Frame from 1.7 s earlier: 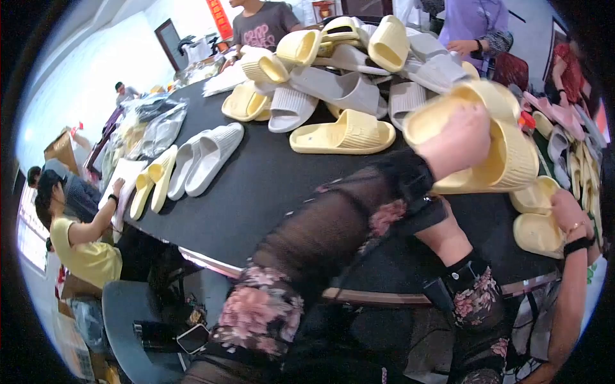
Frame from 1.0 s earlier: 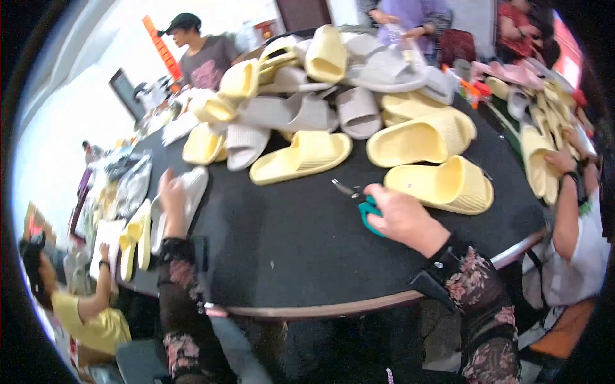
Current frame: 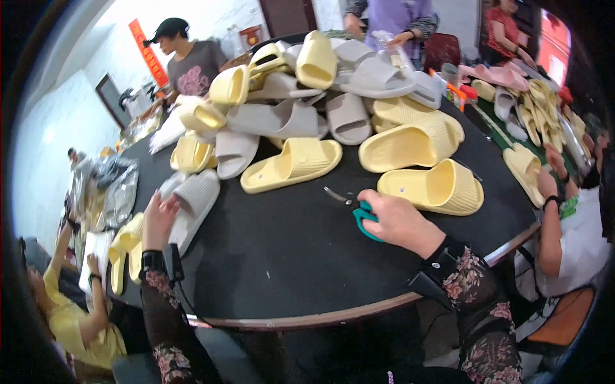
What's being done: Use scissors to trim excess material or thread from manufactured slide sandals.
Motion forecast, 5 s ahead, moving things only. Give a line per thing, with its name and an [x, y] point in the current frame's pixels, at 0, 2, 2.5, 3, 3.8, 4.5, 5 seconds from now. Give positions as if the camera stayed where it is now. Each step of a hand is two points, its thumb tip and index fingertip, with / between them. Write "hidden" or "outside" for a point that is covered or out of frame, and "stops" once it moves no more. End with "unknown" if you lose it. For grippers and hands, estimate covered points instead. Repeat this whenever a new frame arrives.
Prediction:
teal-handled scissors: [358, 209] [344, 224] [346, 220] [345, 217] [343, 223] [348, 208] [351, 207]
pair of grey slide sandals: [188, 206] [282, 189] [287, 191] [290, 192] [282, 188] [295, 192] [296, 192]
left hand: [156, 193]/[164, 194] [262, 218]/[247, 183] [272, 223]/[258, 186] [274, 226]/[261, 188] [249, 213]/[233, 178] [277, 227]/[266, 190] [284, 231]/[274, 192]
right hand: [366, 219]/[367, 201] [346, 240]/[342, 215] [346, 235]/[345, 211] [348, 231]/[342, 209] [346, 239]/[342, 215] [349, 227]/[348, 197] [347, 225]/[347, 199]

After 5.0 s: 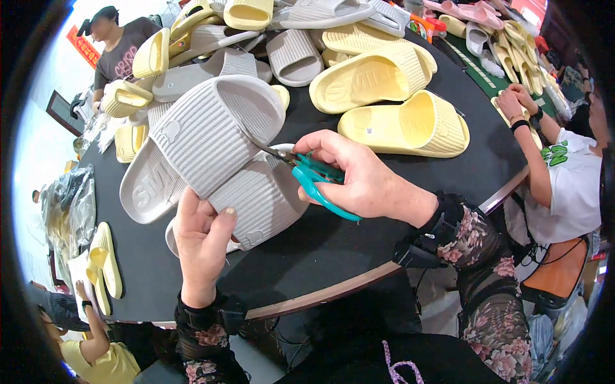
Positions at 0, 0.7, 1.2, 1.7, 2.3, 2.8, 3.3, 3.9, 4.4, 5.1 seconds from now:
teal-handled scissors: [303, 166] [304, 160] [305, 157] [304, 156] [320, 124] [326, 120] [313, 147] [314, 150] [313, 152] [316, 143]
pair of grey slide sandals: [216, 165] [220, 161] [220, 160] [221, 158] [226, 163] [226, 163] [201, 157] [205, 166] [209, 167] [213, 163]
left hand: [227, 211]/[207, 166] [233, 219]/[222, 178] [232, 219]/[216, 171] [229, 215]/[212, 169] [233, 218]/[212, 168] [235, 218]/[218, 169] [194, 202]/[169, 166] [203, 212]/[179, 171] [205, 211]/[183, 168] [202, 199]/[181, 160]
right hand: [302, 191]/[297, 155] [303, 188]/[295, 148] [301, 186]/[295, 141] [300, 184]/[296, 141] [329, 145]/[334, 103] [332, 139]/[335, 102] [325, 160]/[319, 120] [327, 158]/[318, 127] [328, 162]/[322, 139] [327, 157]/[326, 129]

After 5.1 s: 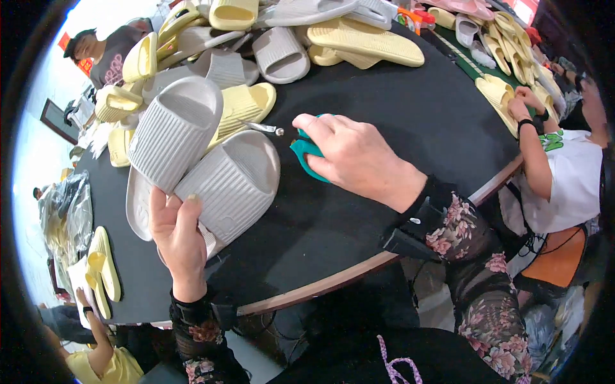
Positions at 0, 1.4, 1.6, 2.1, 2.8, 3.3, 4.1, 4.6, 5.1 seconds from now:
teal-handled scissors: [299, 140] [298, 162] [308, 170] [306, 156] [307, 167] [305, 159] [305, 160] [315, 165] [325, 155]
pair of grey slide sandals: [200, 165] [368, 118] stops
left hand: [191, 200]/[170, 163] [214, 126]/[214, 116] [70, 331]/[89, 299] [74, 316]/[137, 340] [225, 284]/[282, 276] [322, 305]/[349, 281] [274, 317]/[302, 291] [121, 247]/[115, 239] [121, 259]/[111, 264]
right hand: [310, 153]/[308, 126] [312, 173]/[297, 147] [316, 173]/[301, 148] [317, 167]/[302, 142] [318, 174]/[304, 151] [311, 169]/[297, 146] [318, 167]/[299, 144] [327, 168]/[305, 149] [337, 160]/[313, 142]

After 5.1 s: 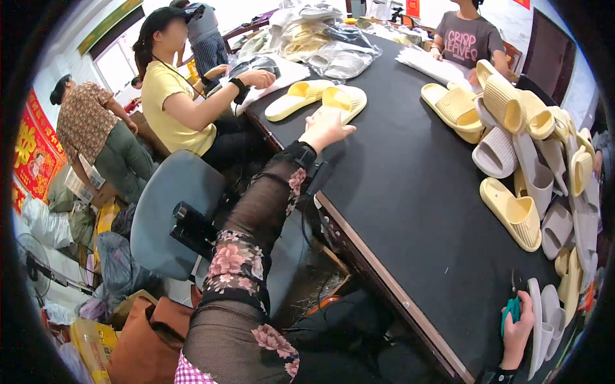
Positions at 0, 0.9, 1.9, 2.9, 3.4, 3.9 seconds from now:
teal-handled scissors: [512, 304] [513, 306] [512, 306] [511, 307] [528, 308] [527, 312]
pair of yellow slide sandals: [319, 100] [332, 110] [408, 180] [427, 199] [497, 263] [491, 268]
left hand: [353, 130]/[338, 116] [345, 151]/[338, 126] [382, 175]/[386, 146] [449, 199]/[437, 187] [511, 277]/[505, 259] [506, 288]/[502, 271]
right hand: [510, 314]/[519, 293] [511, 315]/[520, 293] [510, 316]/[519, 294] [505, 315]/[518, 296] [521, 309]/[538, 293] [519, 312]/[533, 298]

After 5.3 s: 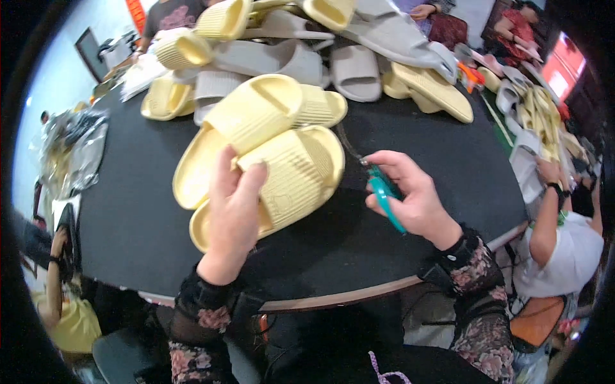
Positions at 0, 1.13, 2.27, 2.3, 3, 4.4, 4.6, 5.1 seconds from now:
teal-handled scissors: [377, 179] [345, 196] [366, 176] [368, 176] [370, 175] [347, 183] [355, 179] [383, 166]
pair of yellow slide sandals: [258, 158] [215, 159] [241, 166] [242, 167] [237, 167] [263, 149] [261, 153] [254, 152]
left hand: [258, 162]/[253, 140] [241, 167]/[215, 146] [273, 149]/[254, 126] [272, 151]/[253, 128] [272, 152]/[254, 128] [255, 163]/[255, 143] [270, 178]/[266, 160] [305, 182]/[296, 151]
right hand: [368, 199]/[370, 160] [343, 213]/[340, 176] [364, 187]/[363, 159] [363, 189]/[363, 159] [359, 187]/[364, 156] [344, 201]/[347, 168] [349, 200]/[352, 164] [373, 179]/[376, 147]

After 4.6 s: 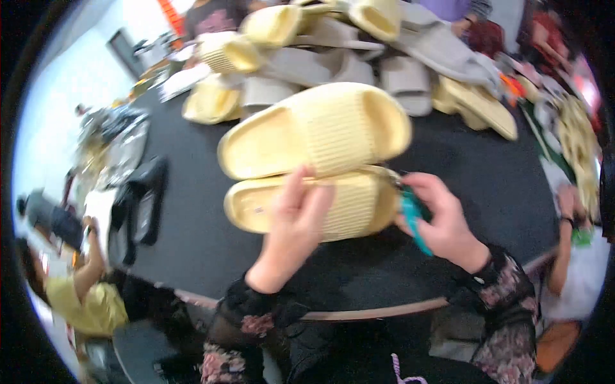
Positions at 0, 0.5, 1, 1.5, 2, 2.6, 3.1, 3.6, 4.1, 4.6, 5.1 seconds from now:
teal-handled scissors: [406, 196] [434, 184] [438, 184] [417, 189] [424, 187] [431, 178] [429, 183] [436, 159] [409, 169] [384, 178] [400, 191]
pair of yellow slide sandals: [315, 165] [319, 163] [321, 162] [326, 157] [330, 160] [328, 183] [334, 199] [335, 205] [362, 165] [508, 177] [507, 191]
left hand: [324, 191]/[319, 172] [363, 201]/[355, 169] [364, 205]/[358, 175] [330, 198]/[329, 173] [338, 209]/[338, 178] [342, 189]/[339, 166] [352, 192]/[344, 176] [352, 199]/[344, 184] [359, 151]/[355, 130] [527, 147]/[511, 106] [260, 126]/[256, 117]
right hand: [399, 218]/[404, 181] [423, 197]/[428, 164] [425, 197]/[432, 162] [404, 210]/[412, 170] [411, 206]/[422, 168] [422, 195]/[426, 165] [417, 199]/[422, 168] [432, 173]/[431, 148] [434, 152]/[424, 145] [407, 198]/[395, 184] [402, 203]/[396, 193]

